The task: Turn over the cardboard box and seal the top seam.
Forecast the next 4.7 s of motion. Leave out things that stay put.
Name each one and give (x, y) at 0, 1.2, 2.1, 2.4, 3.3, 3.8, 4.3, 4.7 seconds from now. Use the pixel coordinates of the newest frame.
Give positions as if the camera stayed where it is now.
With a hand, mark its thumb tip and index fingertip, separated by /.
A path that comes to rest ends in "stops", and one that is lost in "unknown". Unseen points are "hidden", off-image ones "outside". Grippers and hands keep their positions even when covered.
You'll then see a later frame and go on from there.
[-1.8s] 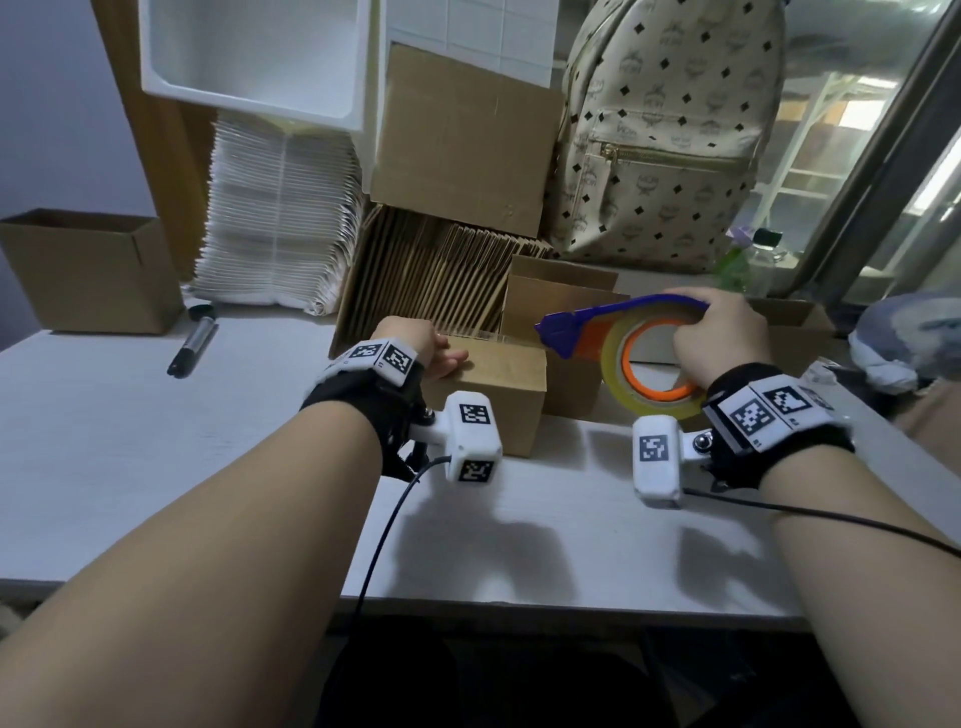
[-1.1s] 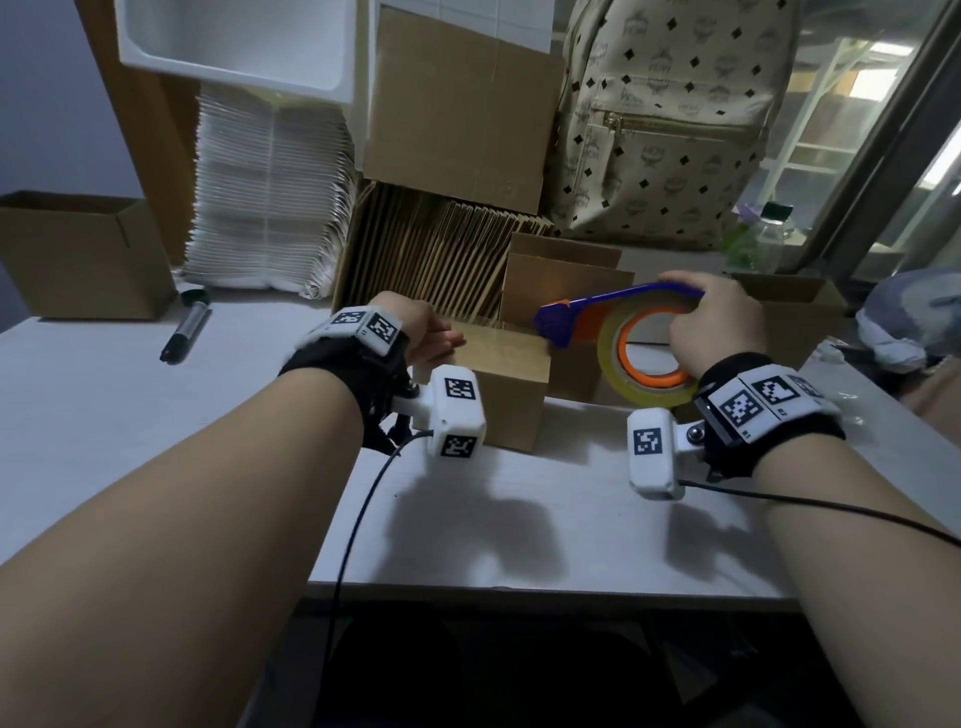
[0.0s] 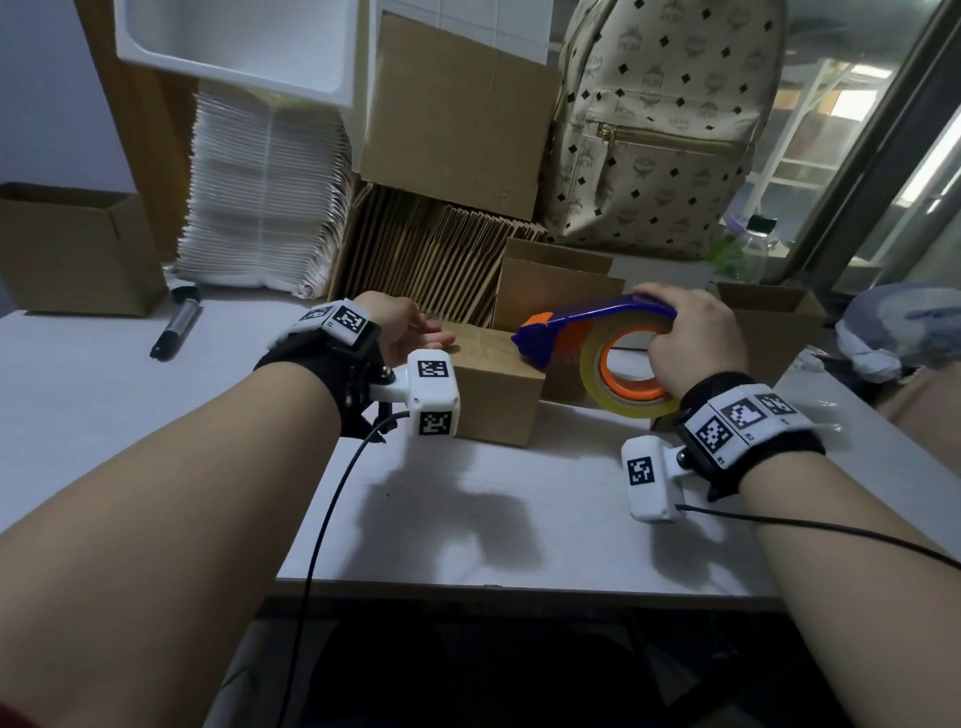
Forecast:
blue and orange tape dispenser: (610, 348) (603, 356) (612, 355) (607, 350) (617, 348) (624, 355) (653, 361) (637, 364)
small brown cardboard box: (485, 381) (470, 382) (484, 384) (493, 394) (496, 396) (497, 399) (500, 397) (486, 399)
left hand: (415, 324)/(435, 325) (412, 325)/(403, 345) (428, 289)/(447, 274) (493, 321)/(481, 332) (514, 350)/(491, 334) (518, 342)/(481, 336) (527, 341)/(480, 333) (516, 350)/(464, 334)
right hand: (675, 333)/(638, 286) (666, 343)/(631, 298) (671, 336)/(631, 294) (665, 332)/(627, 288) (676, 341)/(633, 292) (684, 347)/(643, 300) (716, 353)/(679, 307) (696, 365)/(664, 313)

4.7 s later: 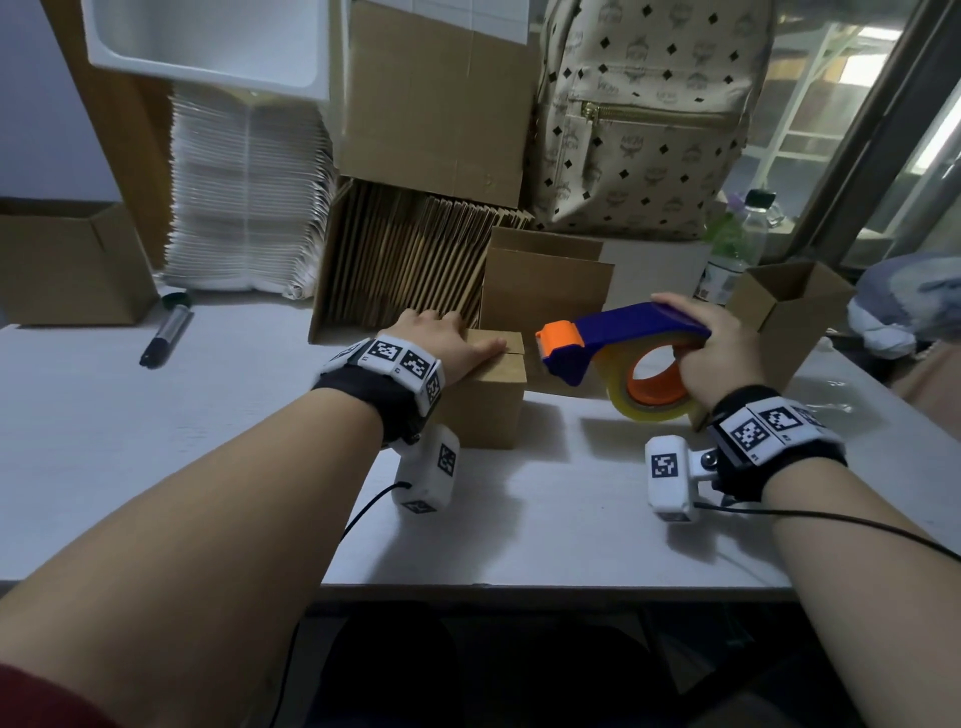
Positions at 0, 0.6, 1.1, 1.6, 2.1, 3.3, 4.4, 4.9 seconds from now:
blue and orange tape dispenser: (631, 351) (605, 361) (592, 372) (605, 390) (596, 389) (575, 389) (525, 378) (521, 373)
small brown cardboard box: (476, 393) (447, 401) (454, 397) (431, 374) (421, 368) (405, 389) (393, 393) (394, 392)
left hand: (503, 342)/(453, 328) (478, 350)/(428, 334) (477, 352)/(432, 333) (513, 349)/(514, 344) (511, 350)/(514, 348) (463, 333)/(467, 328) (452, 341)/(449, 332) (439, 336)/(435, 332)
right hand: (692, 349)/(656, 297) (666, 365)/(630, 309) (648, 370)/(614, 319) (624, 387)/(645, 310) (611, 377)/(603, 342) (585, 390)/(539, 309) (525, 349)/(472, 319) (497, 359)/(477, 333)

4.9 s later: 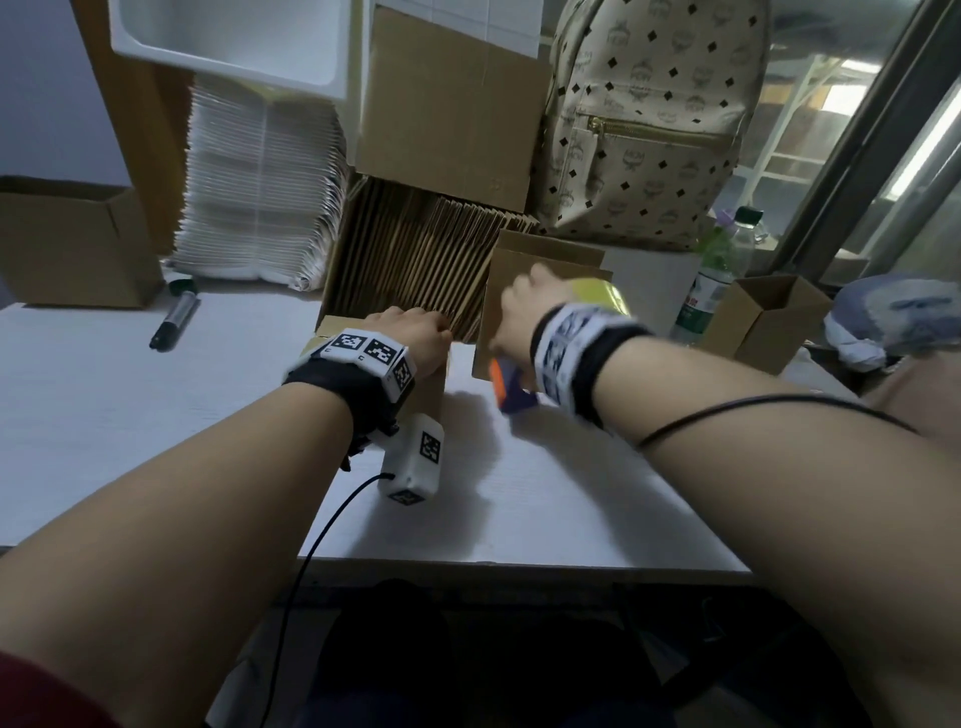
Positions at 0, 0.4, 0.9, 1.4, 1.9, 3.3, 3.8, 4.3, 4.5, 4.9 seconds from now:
blue and orange tape dispenser: (526, 368) (523, 364) (507, 362) (504, 369) (499, 373) (500, 372) (497, 371) (463, 365) (446, 358) (430, 344)
small brown cardboard box: (402, 383) (369, 379) (362, 384) (362, 388) (360, 380) (368, 370) (360, 376) (330, 349) (314, 343) (302, 324)
left hand: (448, 330)/(443, 327) (415, 319)/(416, 325) (410, 351)/(407, 321) (401, 349)/(403, 334) (400, 364)/(408, 333) (437, 286)/(394, 285) (368, 389)/(370, 314) (354, 339)/(317, 306) (330, 343)/(322, 289) (351, 305)/(321, 280)
right hand: (503, 353)/(484, 329) (533, 345)/(492, 313) (534, 345)/(489, 296) (533, 363)/(495, 306) (523, 366)/(487, 310) (526, 365)/(488, 309) (525, 363)/(492, 308) (490, 358)/(478, 292) (469, 358)/(461, 285) (453, 343)/(447, 277)

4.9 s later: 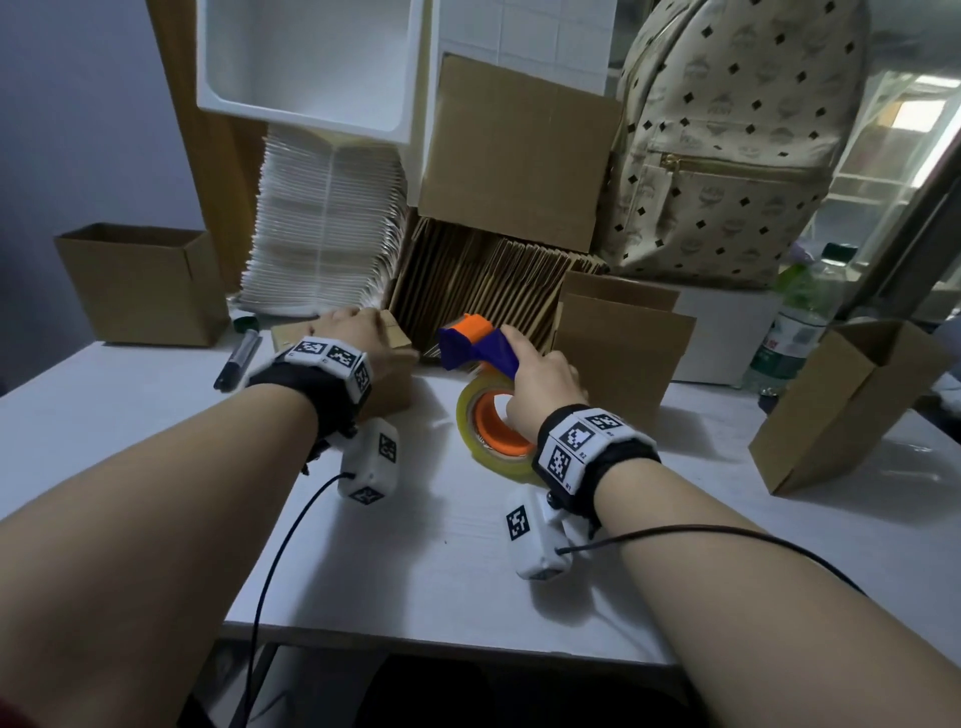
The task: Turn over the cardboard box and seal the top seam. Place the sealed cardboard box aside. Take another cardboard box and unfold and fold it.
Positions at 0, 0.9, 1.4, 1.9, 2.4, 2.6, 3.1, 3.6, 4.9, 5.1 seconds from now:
blue and orange tape dispenser: (490, 392) (631, 372) (622, 396) (602, 393) (587, 405) (589, 398) (589, 396) (600, 375) (607, 302) (598, 312)
small brown cardboard box: (360, 368) (339, 373) stops
taller brown cardboard box: (619, 351) (619, 351) (613, 357) (569, 388) (541, 408) (539, 411) (532, 433) (548, 447) (584, 460) (585, 458)
left hand: (409, 349)/(379, 322) (561, 341)/(559, 297) (567, 293)/(560, 325) (536, 314)/(497, 348) (514, 353)/(467, 298) (519, 353)/(495, 266) (519, 344)/(524, 340) (524, 338)/(523, 335) (535, 362)/(483, 285) (535, 362)/(464, 288)
right hand: (515, 391)/(509, 322) (674, 391)/(664, 319) (652, 404)/(636, 344) (633, 404)/(621, 333) (611, 408)/(590, 343) (608, 404)/(592, 348) (610, 401)/(594, 353) (623, 376)/(602, 327) (661, 277)/(610, 244) (641, 276)/(592, 254)

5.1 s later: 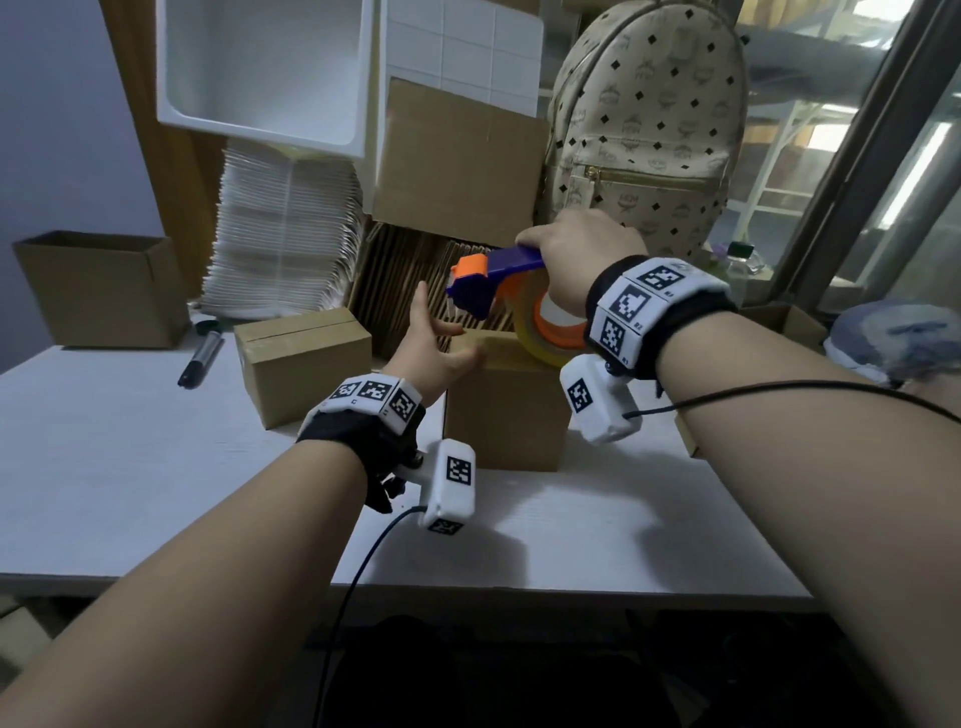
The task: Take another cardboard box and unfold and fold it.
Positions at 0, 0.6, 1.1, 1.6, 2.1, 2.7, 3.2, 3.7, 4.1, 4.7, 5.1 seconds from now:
blue and orange tape dispenser: (529, 297) (521, 299) (520, 300) (519, 301) (515, 298) (514, 299) (562, 284) (601, 277) (629, 285) (619, 308) (612, 308)
taller brown cardboard box: (508, 404) (501, 400) (500, 397) (511, 395) (511, 395) (511, 395) (511, 395) (511, 395) (557, 364) (538, 375) (532, 377)
left hand: (478, 343)/(415, 281) (467, 341)/(424, 292) (454, 311)/(467, 322) (455, 330)/(454, 329) (419, 304)/(432, 310) (383, 352)/(387, 359) (427, 327)/(432, 331) (457, 290)/(458, 287) (536, 288)/(510, 263) (499, 315)/(483, 284) (486, 318)/(484, 290)
right hand: (560, 264)/(521, 248) (545, 269)/(504, 232) (544, 271)/(504, 237) (546, 272)/(504, 237) (548, 266)/(491, 236) (545, 265)/(489, 233) (591, 246)/(537, 225) (625, 252)/(582, 222) (660, 262)/(615, 224) (651, 287)/(605, 255) (644, 288)/(601, 259)

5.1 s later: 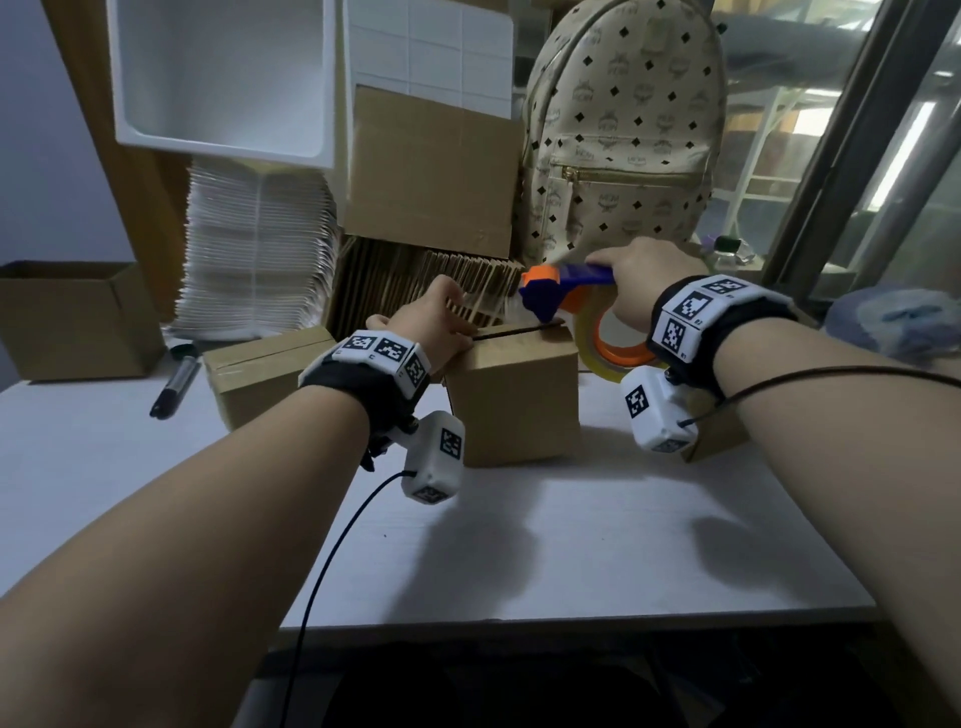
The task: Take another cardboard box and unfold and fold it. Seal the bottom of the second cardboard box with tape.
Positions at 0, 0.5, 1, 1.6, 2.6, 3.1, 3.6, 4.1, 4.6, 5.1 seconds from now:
blue and orange tape dispenser: (595, 314) (612, 337) (612, 315) (580, 306) (554, 314) (553, 316) (545, 319) (539, 322) (542, 323) (546, 316)
taller brown cardboard box: (512, 395) (531, 403) (530, 402) (527, 403) (526, 403) (526, 403) (526, 403) (526, 403) (535, 407) (538, 407)
left hand: (464, 331)/(461, 302) (492, 340)/(489, 306) (500, 340)/(482, 299) (495, 347)/(462, 299) (447, 328)/(442, 334) (438, 334)/(430, 348) (452, 354)/(442, 373) (439, 415)/(418, 397) (474, 329)/(472, 305) (480, 338)/(481, 335)
right hand: (627, 292)/(581, 263) (640, 317)/(601, 281) (647, 303)/(611, 252) (614, 279)/(565, 247) (581, 280)/(535, 259) (581, 285)/(532, 261) (565, 291)/(521, 271) (561, 287)/(523, 279) (561, 285)/(524, 281) (568, 288)/(522, 249)

